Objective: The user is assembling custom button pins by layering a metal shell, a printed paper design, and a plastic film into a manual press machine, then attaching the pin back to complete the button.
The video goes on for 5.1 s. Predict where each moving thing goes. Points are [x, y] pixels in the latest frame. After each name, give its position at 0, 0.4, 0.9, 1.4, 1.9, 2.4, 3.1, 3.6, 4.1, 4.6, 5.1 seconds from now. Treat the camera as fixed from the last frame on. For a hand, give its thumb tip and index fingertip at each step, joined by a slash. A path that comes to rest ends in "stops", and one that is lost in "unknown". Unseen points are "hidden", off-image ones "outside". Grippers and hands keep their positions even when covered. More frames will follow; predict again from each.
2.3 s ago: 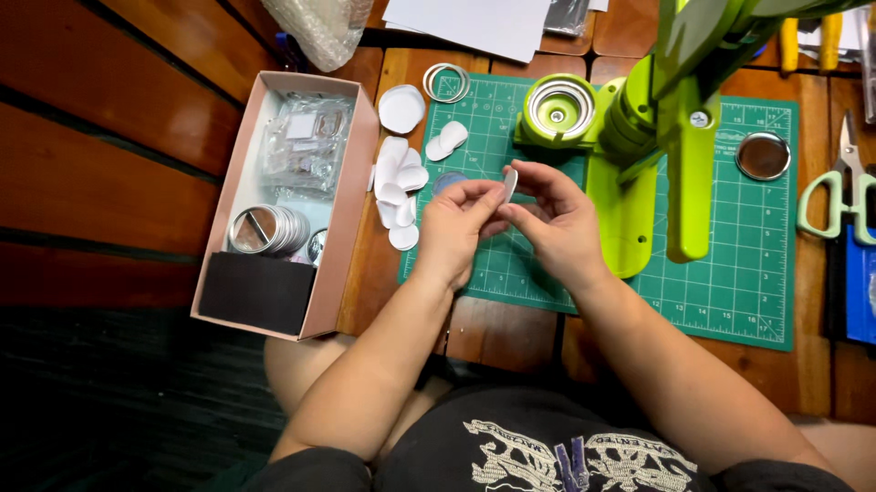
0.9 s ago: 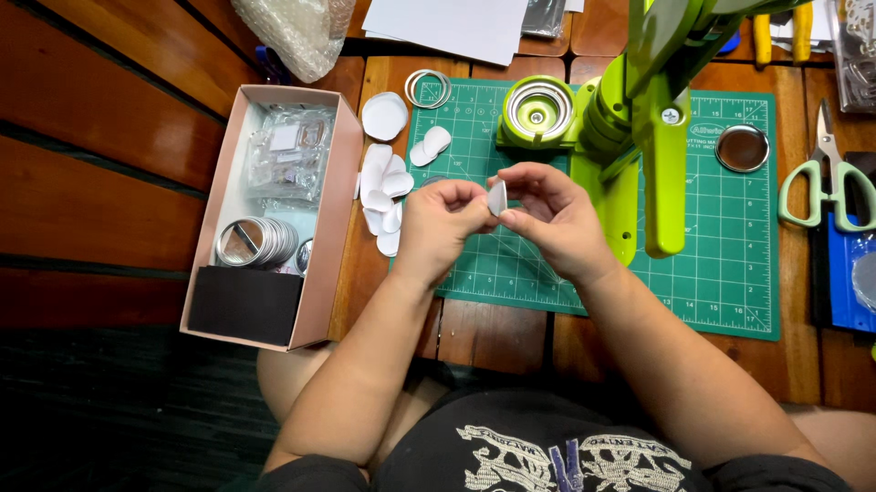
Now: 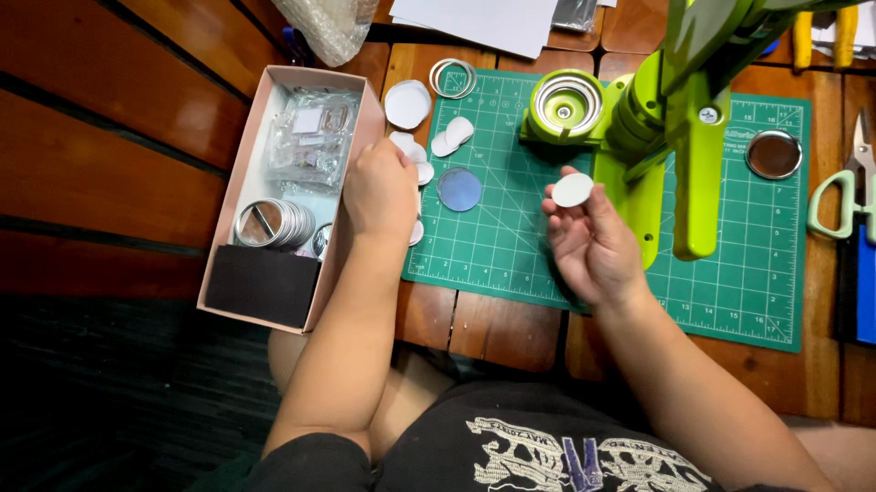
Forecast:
small white adhesive disc: [572, 190] [574, 201] [564, 207] [538, 181] [510, 180] [508, 179] [503, 179] [485, 177] [489, 164] [488, 165] [500, 159]
round mirror disc with pale back: [460, 190] [460, 190] [468, 180] [496, 175] [508, 177] [508, 176] [501, 177] [486, 175] [492, 164] [490, 167] [496, 160]
left hand: [399, 161]/[398, 168] [483, 202]/[461, 184] [474, 193]/[455, 167] [469, 168]/[487, 156] [488, 179]/[500, 159] [488, 178]/[502, 158] [500, 175]/[499, 156] [483, 167]/[479, 162] [499, 165]/[480, 150] [473, 161]/[474, 137] [483, 161]/[489, 129]
right hand: [598, 190]/[568, 172] [596, 202]/[575, 179] [582, 210]/[575, 182] [529, 208]/[549, 154] [504, 197]/[511, 164] [503, 199]/[510, 164] [502, 201]/[504, 167] [510, 299]/[512, 291] [544, 314]/[559, 314] [550, 285]/[563, 286] [501, 177]/[501, 164]

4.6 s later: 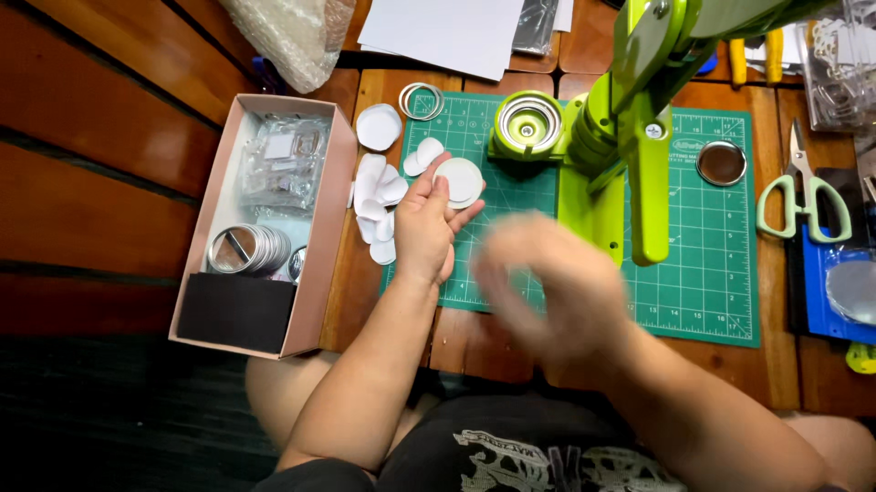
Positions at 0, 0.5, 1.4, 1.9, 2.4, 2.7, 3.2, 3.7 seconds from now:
small white adhesive disc: [458, 180] [468, 174] [463, 169] [454, 201] [366, 216] [376, 219] [491, 126] [530, 117]
round mirror disc with pale back: [457, 183] [466, 176] [461, 172] [453, 202] [366, 218] [376, 220] [491, 126] [530, 118]
left hand: [444, 178]/[444, 155] [453, 178]/[456, 147] [459, 181]/[452, 145] [439, 202]/[444, 169] [336, 217]/[359, 193] [344, 214]/[369, 205] [471, 108]/[470, 106] [513, 96]/[520, 96]
right hand: [518, 292]/[530, 293] [470, 192]/[469, 180] [472, 189]/[474, 194] [480, 189]/[479, 189] [424, 190]/[421, 184] [419, 216]/[407, 202] [531, 294]/[521, 281] [566, 312]/[554, 295]

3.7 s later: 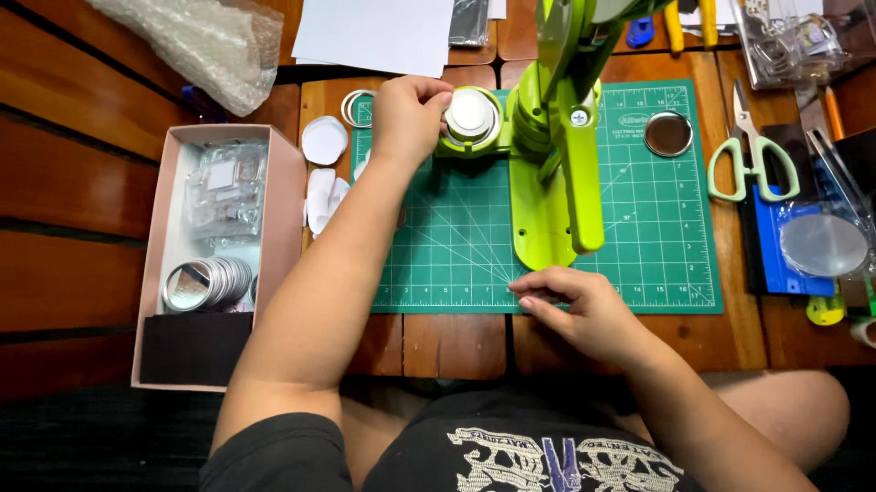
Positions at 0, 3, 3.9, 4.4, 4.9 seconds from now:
green button press lever: [602, 16] outside [597, 84] stops
left hand: [448, 94]/[455, 92] [500, 95]/[492, 73] [635, 107]/[665, 147] [639, 139]/[624, 178] [626, 150]/[614, 171]
right hand: [525, 305]/[511, 289] outside [616, 266]/[584, 251] [604, 283]/[575, 266] [591, 292]/[574, 278]

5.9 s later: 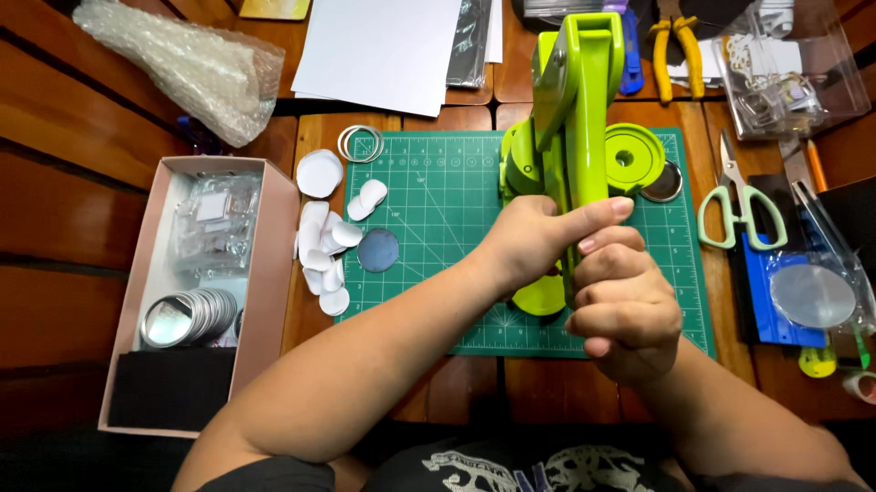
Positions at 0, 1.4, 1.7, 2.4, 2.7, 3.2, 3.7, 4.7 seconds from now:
green button press lever: [590, 137] hidden [637, 72] stops
purple printed mirror button: hidden hidden hidden [476, 167] [476, 167] [429, 165] [445, 241] [445, 255]
left hand: [636, 205]/[586, 247] [603, 219]/[602, 264] [586, 231]/[596, 264] [427, 171]/[417, 161] [429, 196]/[461, 137] [423, 175]/[428, 153] [435, 225]/[443, 220] [424, 244]/[440, 208]

